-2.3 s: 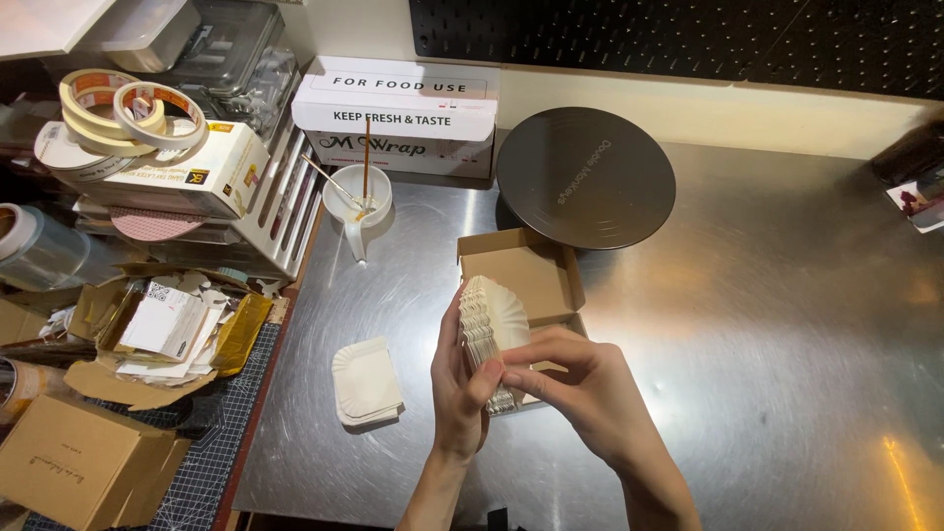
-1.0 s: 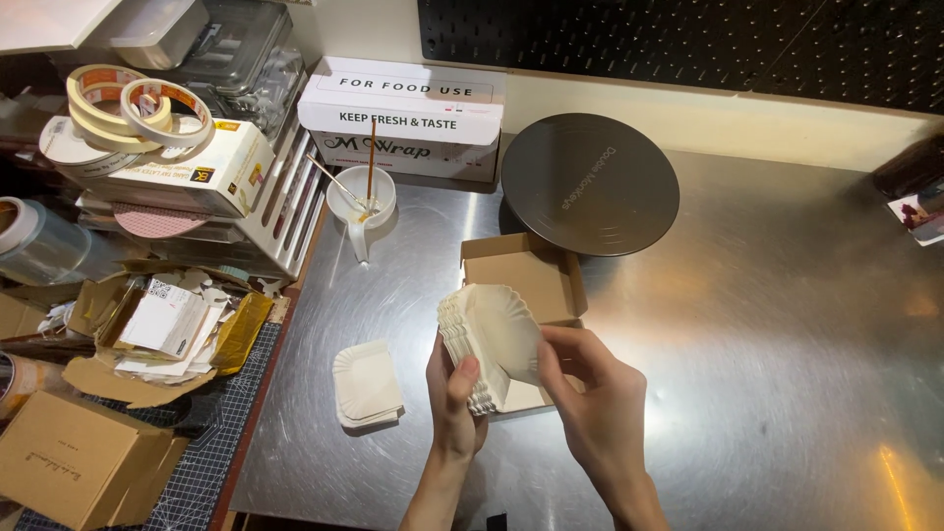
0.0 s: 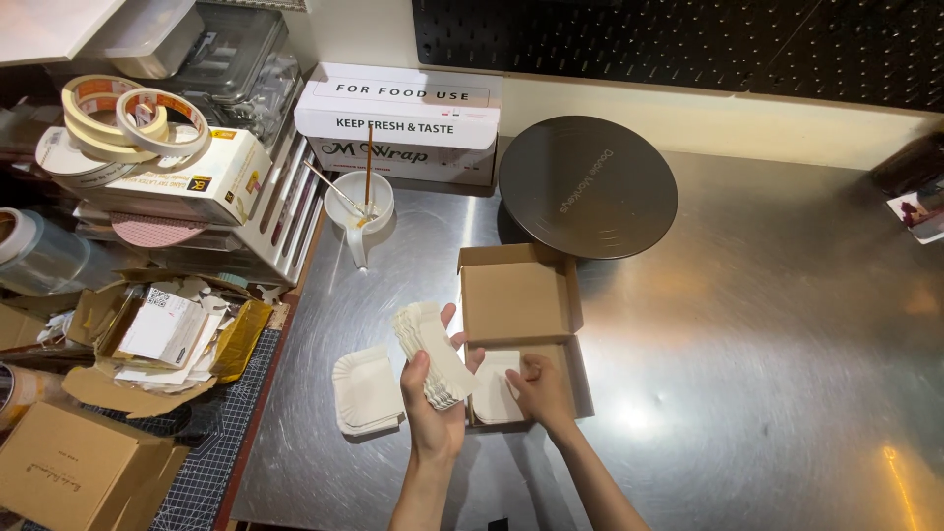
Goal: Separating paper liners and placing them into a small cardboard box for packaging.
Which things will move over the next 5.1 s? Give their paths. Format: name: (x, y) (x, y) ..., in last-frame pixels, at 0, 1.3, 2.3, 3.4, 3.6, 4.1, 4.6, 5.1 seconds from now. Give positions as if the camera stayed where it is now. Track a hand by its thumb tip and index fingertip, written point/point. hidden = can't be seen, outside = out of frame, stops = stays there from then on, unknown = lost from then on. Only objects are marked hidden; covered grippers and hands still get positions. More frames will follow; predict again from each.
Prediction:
thick stack of white paper liners: (432, 354) (485, 349) (491, 348) (473, 357) (474, 357) (483, 354) stops
left hand: (423, 351)/(443, 314) (506, 373)/(483, 298) (505, 370)/(495, 300) (492, 362)/(485, 308) (493, 363)/(490, 309) (498, 366)/(491, 302) (497, 366)/(491, 305) (495, 369)/(482, 302)
right hand: (511, 372)/(522, 361) (506, 393)/(499, 364) (514, 400)/(511, 371) (534, 363)/(536, 367) (523, 367)/(539, 366) (509, 387)/(516, 361) (513, 391)/(507, 356) (511, 398)/(507, 361)

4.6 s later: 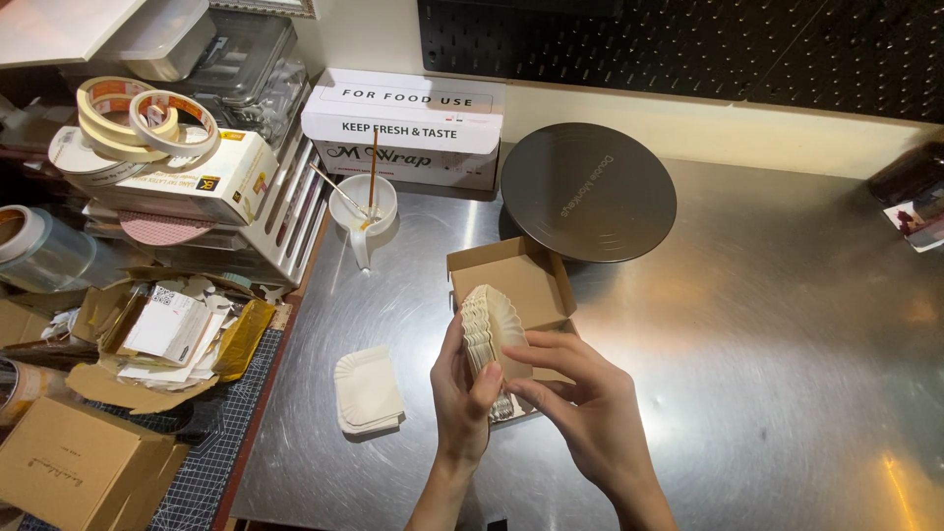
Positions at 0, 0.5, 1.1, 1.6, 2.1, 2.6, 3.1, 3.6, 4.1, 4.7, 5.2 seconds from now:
small brown cardboard box: (521, 302) (521, 302) (521, 302) (521, 302) (521, 302) (521, 302) (521, 302) (521, 302) (513, 320) (516, 296) (516, 296)
thick stack of white paper liners: (484, 348) (482, 348) (475, 349) (486, 347) (477, 349) (463, 387) (468, 392) (454, 381) (436, 382) (442, 372) (507, 348)
white fluted paper liner: (506, 327) (508, 327) (509, 331) (511, 326) (512, 328) (535, 352) (538, 355) (525, 345) (501, 363) (498, 380) hidden
left hand: (498, 361)/(492, 303) (496, 364)/(483, 300) (492, 357)/(474, 296) (500, 363)/(477, 294) (495, 363)/(477, 296) (481, 436)/(449, 326) (485, 450)/(442, 352) (472, 414)/(457, 318) (439, 368)/(437, 356) (449, 364)/(441, 348) (526, 376)/(504, 276)
right hand: (513, 385)/(508, 351) (511, 392)/(508, 357) (526, 370)/(538, 318) (507, 384)/(502, 369) (519, 375)/(507, 371) (550, 388)/(561, 401) (536, 394)/(556, 410) (546, 380)/(559, 395) (476, 392)/(494, 387) (524, 369)/(532, 358) (534, 383)/(526, 352)

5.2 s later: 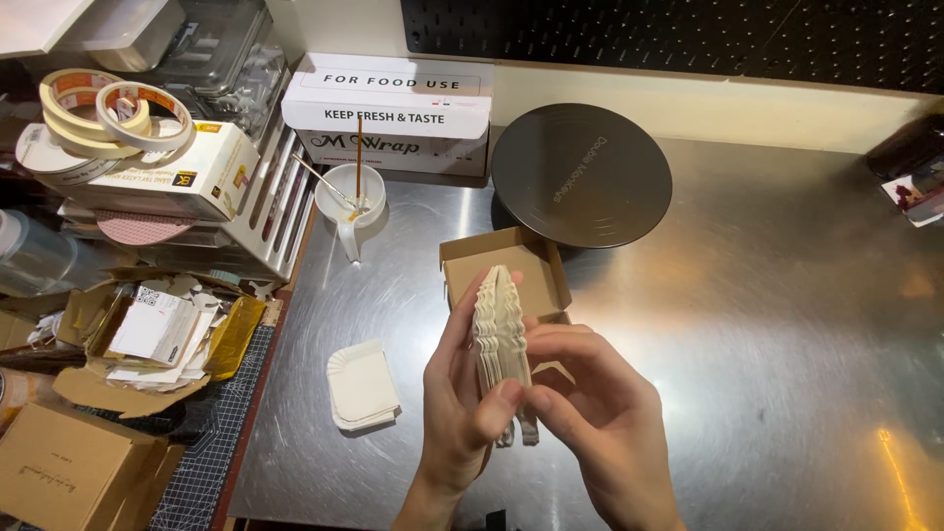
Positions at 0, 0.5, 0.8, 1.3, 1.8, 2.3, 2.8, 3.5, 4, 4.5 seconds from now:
thick stack of white paper liners: (500, 351) (518, 361) (513, 347) (513, 349) (486, 379) (497, 425) (482, 401) (482, 356) (479, 354) (479, 346)
thin bunch of white paper liners: (519, 342) (541, 359) (529, 342) (527, 341) (555, 332) (539, 355) (533, 358) (535, 353) (525, 350) (523, 361)
left hand: (520, 382)/(495, 274) (545, 405)/(506, 282) (533, 379)/(499, 279) (526, 365)/(501, 292) (504, 399)/(469, 338) (496, 471)/(495, 388) (472, 364)/(517, 375) (535, 415)/(514, 364) (518, 402)/(509, 358) (507, 401)/(504, 353)
right hand: (529, 388)/(520, 354) (553, 409)/(548, 369) (525, 419)/(526, 355) (526, 396)/(524, 340) (593, 348)/(573, 339) (586, 378)/(547, 360) (529, 348)/(515, 331) (556, 359)/(565, 349) (527, 355)/(523, 337) (527, 348)/(522, 333)

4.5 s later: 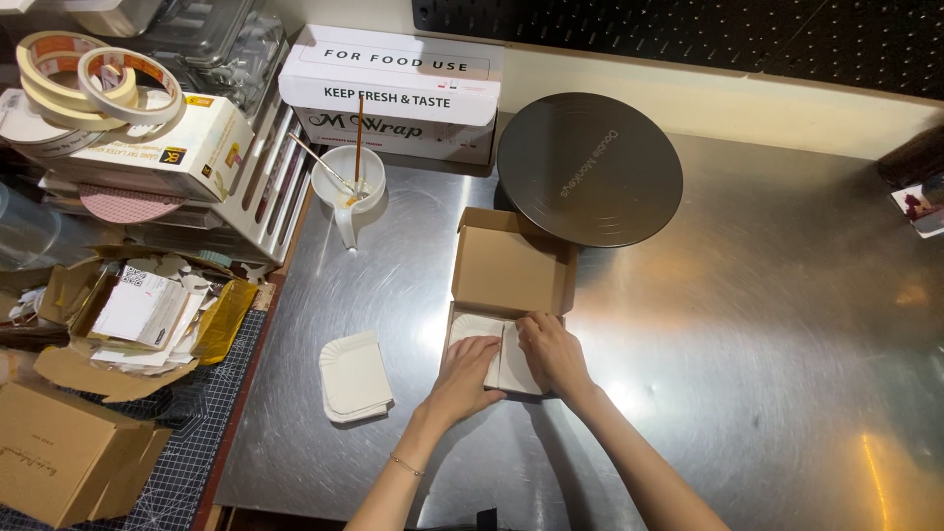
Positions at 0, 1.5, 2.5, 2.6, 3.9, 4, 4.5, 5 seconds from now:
small stack of white paper liners: (356, 376) (356, 376) (356, 376) (354, 379) (338, 412) (337, 391) (327, 391) (327, 391)
white fluted paper liner: hidden (596, 390) (547, 385) (520, 387) (407, 519) (480, 487) (498, 424) (495, 348)
left hand: (502, 398)/(501, 348) (529, 403)/(508, 354) (343, 376)/(290, 365) (356, 371)/(316, 380) (321, 404)/(294, 391) (323, 380)/(308, 370) (455, 406)/(532, 416) (454, 351)/(464, 346)
right hand: (524, 344)/(519, 329) (619, 374)/(606, 351) (573, 373)/(560, 353) (545, 369)/(533, 352) (412, 491)/(417, 482) (491, 481)/(480, 465) (482, 464)/(461, 456) (505, 325)/(498, 320)

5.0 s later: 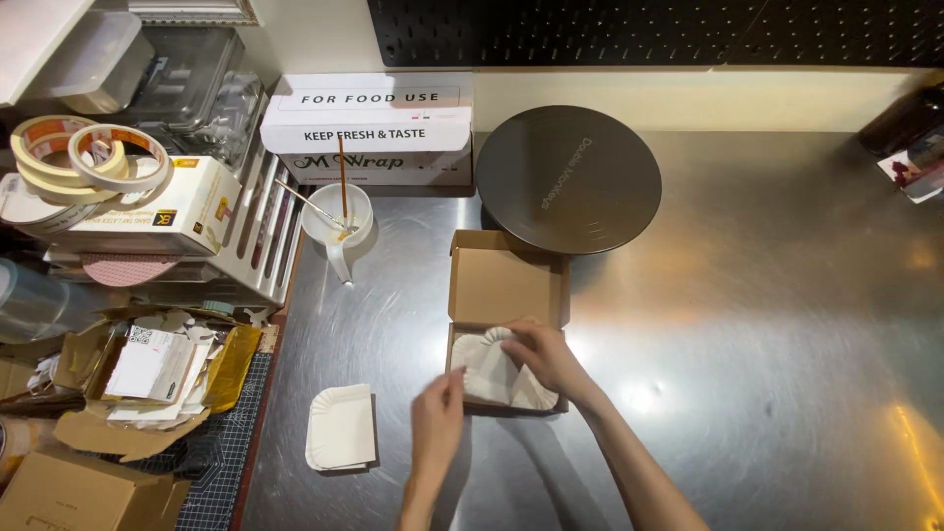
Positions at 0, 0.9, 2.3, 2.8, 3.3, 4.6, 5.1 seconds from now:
small stack of white paper liners: (341, 428) (341, 428) (341, 428) (341, 428) (347, 425) outside outside
white fluted paper liner: (499, 366) (521, 370) stops
left hand: (457, 374)/(467, 368) (498, 405)/(499, 370) (482, 446)/(467, 404) (264, 465)/(255, 444) (341, 430)/(329, 424) outside outside
right hand: (504, 343)/(497, 338) (517, 385)/(519, 354) (503, 388)/(491, 368) (454, 404)/(468, 369) (493, 379)/(487, 363) outside outside

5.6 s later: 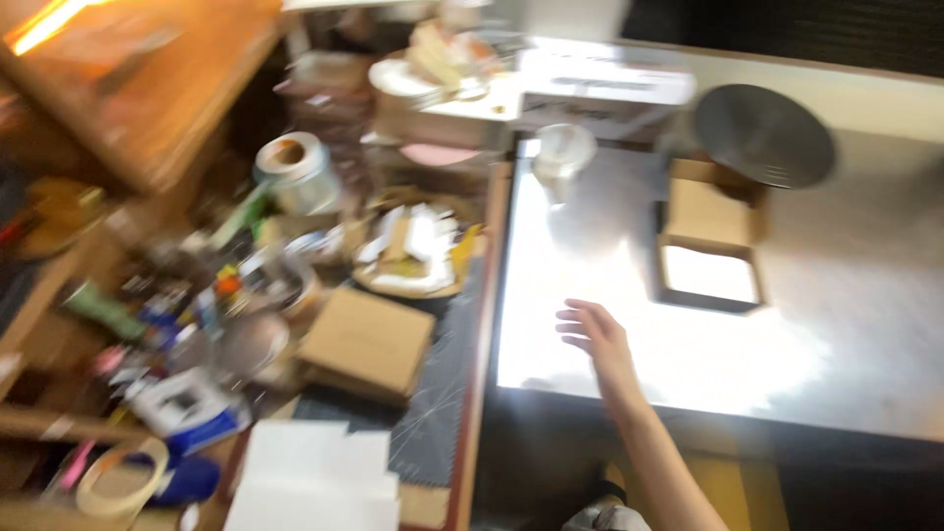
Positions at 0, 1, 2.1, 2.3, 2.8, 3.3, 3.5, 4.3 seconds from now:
translucent white plastic bag: hidden hidden outside outside outside (805, 216) (833, 204) hidden
right hand: (580, 311)/(568, 302) (631, 259)/(617, 244) outside outside (265, 502)/(251, 451) (739, 304)/(736, 289) (749, 258)/(740, 232) (587, 217)/(597, 212)

